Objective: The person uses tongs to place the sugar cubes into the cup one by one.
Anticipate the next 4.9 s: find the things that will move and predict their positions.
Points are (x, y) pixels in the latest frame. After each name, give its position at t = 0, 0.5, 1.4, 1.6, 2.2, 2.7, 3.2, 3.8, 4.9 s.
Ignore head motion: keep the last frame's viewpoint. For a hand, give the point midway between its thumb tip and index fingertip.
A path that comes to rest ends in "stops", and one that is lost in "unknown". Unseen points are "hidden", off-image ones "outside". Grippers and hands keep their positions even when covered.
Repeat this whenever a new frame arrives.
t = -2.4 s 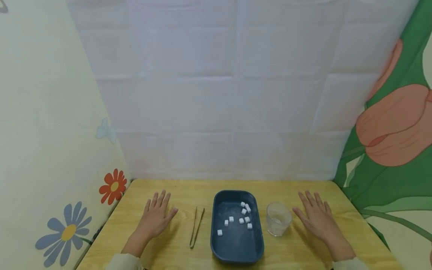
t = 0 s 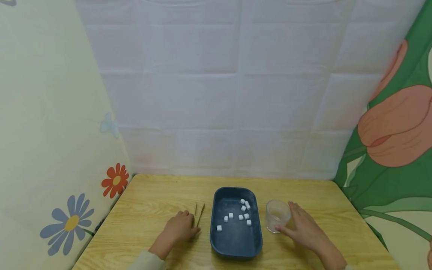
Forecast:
metal tongs: (196, 222) (197, 221) (192, 214) (191, 211) (190, 201) (196, 201) (206, 204) (212, 208) (211, 217)
left hand: (196, 230) (198, 228) (190, 219) (189, 215) (192, 207) (199, 207) (208, 209) (213, 213) (210, 223)

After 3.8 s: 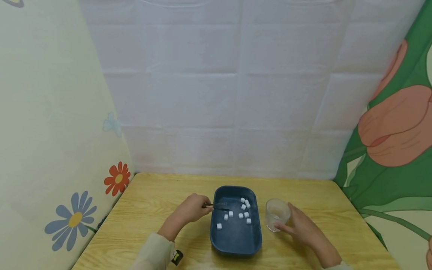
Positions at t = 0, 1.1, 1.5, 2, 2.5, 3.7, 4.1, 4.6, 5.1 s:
metal tongs: (212, 206) (211, 215) (212, 216) (213, 215) (213, 215) (214, 216) (214, 214) (216, 212) (219, 210)
white sugar cube: (219, 226) (219, 226) (219, 226) (219, 226) (219, 226) (222, 226) (225, 221) (229, 218) (233, 215)
left hand: (214, 211) (210, 221) (209, 221) (213, 222) (213, 223) (213, 222) (212, 219) (216, 217) (219, 214)

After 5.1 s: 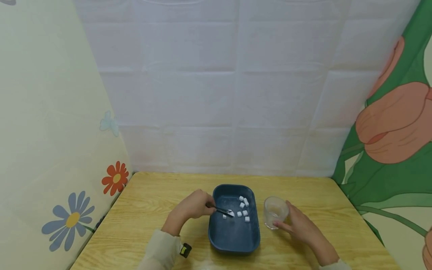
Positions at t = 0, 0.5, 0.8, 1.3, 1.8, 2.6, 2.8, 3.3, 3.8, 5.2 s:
metal tongs: (217, 208) (223, 205) (228, 203) (234, 203) (243, 199) (254, 199) (256, 199) (258, 198) (260, 200) (267, 206)
white sugar cube: (232, 214) (238, 211) (242, 209) (249, 206) (258, 204) (269, 203) (271, 204) (273, 203) (274, 205) (279, 211)
left hand: (217, 213) (223, 210) (228, 208) (234, 206) (243, 203) (254, 202) (256, 202) (259, 203) (261, 203) (267, 211)

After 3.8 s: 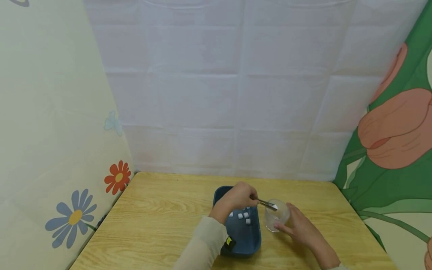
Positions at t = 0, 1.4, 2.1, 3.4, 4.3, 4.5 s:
metal tongs: (261, 202) (268, 209) (270, 212) (265, 204) (233, 196) (229, 197)
white sugar cube: (275, 207) (280, 214) (280, 218) hidden hidden hidden
left hand: (262, 206) (267, 213) (269, 216) (264, 211) (232, 203) (229, 203)

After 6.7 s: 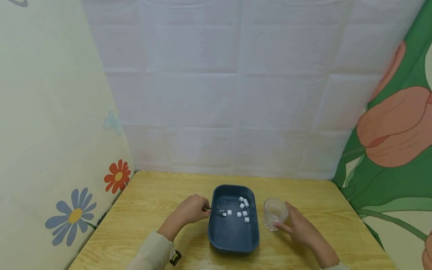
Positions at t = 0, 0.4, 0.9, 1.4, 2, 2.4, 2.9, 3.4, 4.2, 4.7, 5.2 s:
metal tongs: (211, 209) (212, 210) (213, 209) (213, 209) (214, 210) (214, 210) (213, 209) (215, 207) (217, 203) (218, 202) (220, 200)
white sugar cube: (224, 214) (224, 214) (224, 214) (224, 214) (224, 214) (224, 216) (224, 214) (228, 212) (231, 208) (232, 206) (243, 230)
left hand: (211, 215) (211, 215) (211, 217) (212, 217) (211, 216) (212, 216) (212, 215) (215, 213) (217, 210) (219, 208) (221, 207)

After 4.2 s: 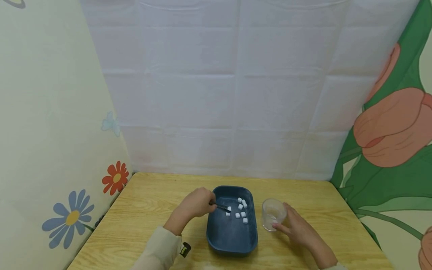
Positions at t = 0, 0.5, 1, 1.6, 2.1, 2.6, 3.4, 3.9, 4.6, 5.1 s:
metal tongs: (215, 204) (217, 203) (218, 201) (223, 212) (228, 221) (229, 223) (229, 225) (229, 221) (229, 213) (231, 209)
white sugar cube: (229, 208) (230, 206) (241, 230) (241, 230) (241, 230) (241, 230) (243, 233) (242, 228) (244, 220) (247, 215)
left hand: (215, 211) (218, 209) (219, 208) (223, 217) (227, 225) (228, 229) (228, 231) (229, 226) (229, 219) (232, 214)

